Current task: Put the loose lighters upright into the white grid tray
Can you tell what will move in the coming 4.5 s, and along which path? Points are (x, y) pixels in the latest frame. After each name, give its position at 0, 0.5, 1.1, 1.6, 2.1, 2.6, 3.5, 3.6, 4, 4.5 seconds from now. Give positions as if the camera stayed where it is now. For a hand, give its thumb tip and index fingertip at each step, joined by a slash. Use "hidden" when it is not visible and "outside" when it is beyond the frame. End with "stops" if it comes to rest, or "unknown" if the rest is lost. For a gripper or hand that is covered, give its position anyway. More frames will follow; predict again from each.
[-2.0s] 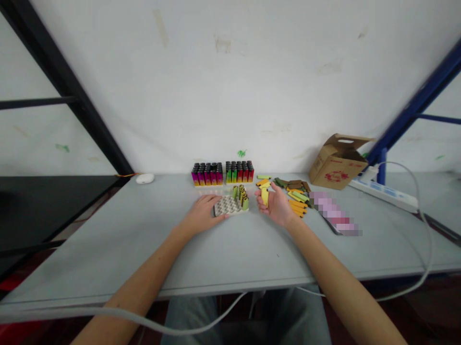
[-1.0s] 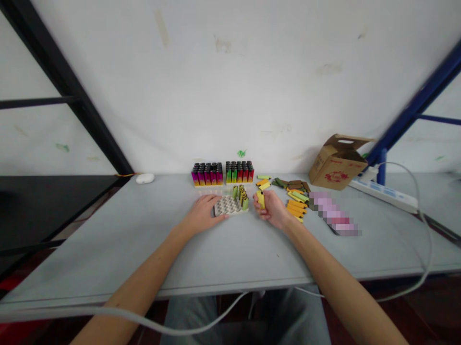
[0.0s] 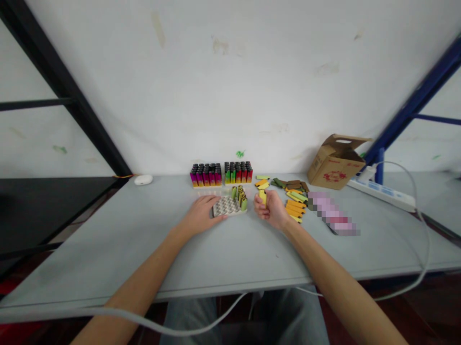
yellow lighter: (263, 196) (265, 194) (262, 196) (260, 192) (243, 199) (241, 202) (240, 202) (241, 201) (239, 198) (239, 198)
left hand: (225, 216)/(222, 198) (225, 216)/(222, 198) (226, 219)/(224, 201) (227, 221)/(225, 202) (229, 224)/(228, 204) (229, 224)/(227, 203) (230, 224)/(229, 204) (230, 224)/(229, 204) (230, 222)/(227, 203) (228, 220)/(225, 201)
right hand: (262, 192)/(261, 201) (265, 188)/(264, 198) (265, 187)/(258, 192) (262, 190)/(260, 184) (245, 199)/(242, 194) (244, 198)/(240, 195) (243, 198)/(239, 200) (242, 197)/(238, 196) (266, 192)/(264, 181) (258, 194)/(264, 188)

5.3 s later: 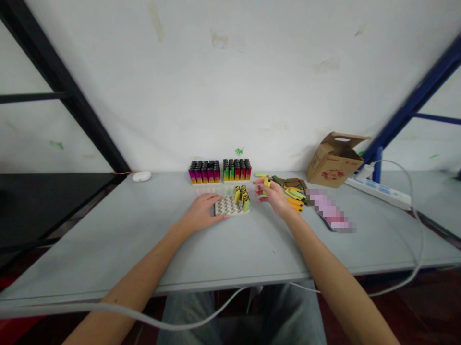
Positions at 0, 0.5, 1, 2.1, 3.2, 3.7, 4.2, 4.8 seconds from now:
yellow lighter: (267, 184) (265, 188) (266, 187) (268, 187) (264, 189) (258, 183) (236, 198) (237, 198)
right hand: (258, 185)/(256, 183) (267, 182)/(263, 191) (265, 182)/(265, 190) (268, 182)/(268, 190) (265, 180)/(256, 180) (256, 186)/(254, 182) (239, 197)/(236, 192) (241, 197)/(236, 195)

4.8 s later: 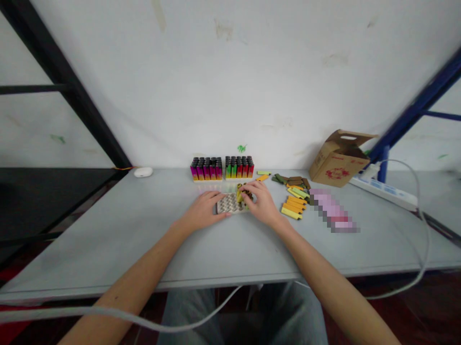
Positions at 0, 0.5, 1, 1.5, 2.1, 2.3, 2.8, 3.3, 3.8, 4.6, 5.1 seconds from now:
orange lighter: (262, 178) (262, 178) (262, 178) (260, 183) (257, 187) (263, 179) (263, 183) (263, 182) (264, 183) (266, 182) (267, 180)
right hand: (244, 195)/(238, 192) (245, 196)/(239, 188) (269, 183)/(267, 177) (260, 189)/(258, 178) (259, 188)/(256, 187) (263, 178)/(258, 175) (265, 173)/(259, 181) (266, 172)/(259, 180) (265, 178)/(261, 185) (266, 179)/(265, 184) (266, 178)/(266, 186)

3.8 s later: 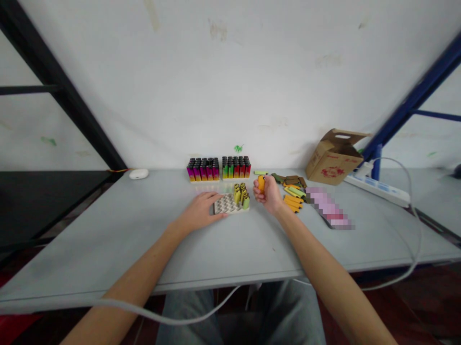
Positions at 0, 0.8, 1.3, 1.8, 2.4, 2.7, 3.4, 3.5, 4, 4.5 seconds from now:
orange lighter: (261, 183) (263, 182) (263, 180) (264, 182) (263, 182) (262, 183) (264, 182) (262, 183) (263, 181) (242, 190)
right hand: (262, 177)/(258, 185) (263, 179)/(262, 184) (263, 177)/(263, 185) (268, 174)/(262, 184) (262, 179)/(263, 187) (262, 179)/(261, 188) (263, 177)/(263, 186) (261, 178)/(261, 187) (265, 172)/(258, 176) (247, 187)/(246, 182)

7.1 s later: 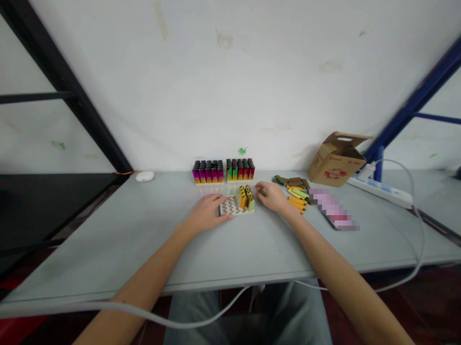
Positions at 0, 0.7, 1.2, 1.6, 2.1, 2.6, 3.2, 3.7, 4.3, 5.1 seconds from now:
light green lighter: hidden (267, 182) (270, 185) (269, 187) (268, 187) (267, 188) (265, 189) (266, 189) (248, 197) (243, 203)
right hand: (260, 193)/(255, 188) (261, 185)/(262, 178) (271, 178)/(267, 187) (268, 184)/(269, 191) (268, 181)/(267, 190) (266, 184)/(264, 189) (264, 183)/(264, 191) (267, 180)/(261, 183) (249, 196)/(246, 189) (246, 205)/(239, 195)

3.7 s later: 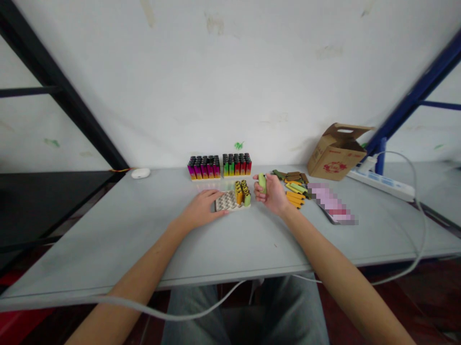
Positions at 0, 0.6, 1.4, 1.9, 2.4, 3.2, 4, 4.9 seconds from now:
light green lighter: (262, 184) (244, 192) (239, 198) stops
yellow lighter: hidden (286, 206) (286, 206) (286, 206) (278, 204) (261, 177) (262, 179) (262, 183)
right hand: (264, 175)/(257, 179) (244, 191)/(242, 184) (242, 201)/(235, 190) (245, 200)/(237, 191) (277, 203)/(273, 198) (263, 177)/(263, 174) (259, 187)/(259, 175) (259, 173)/(257, 182)

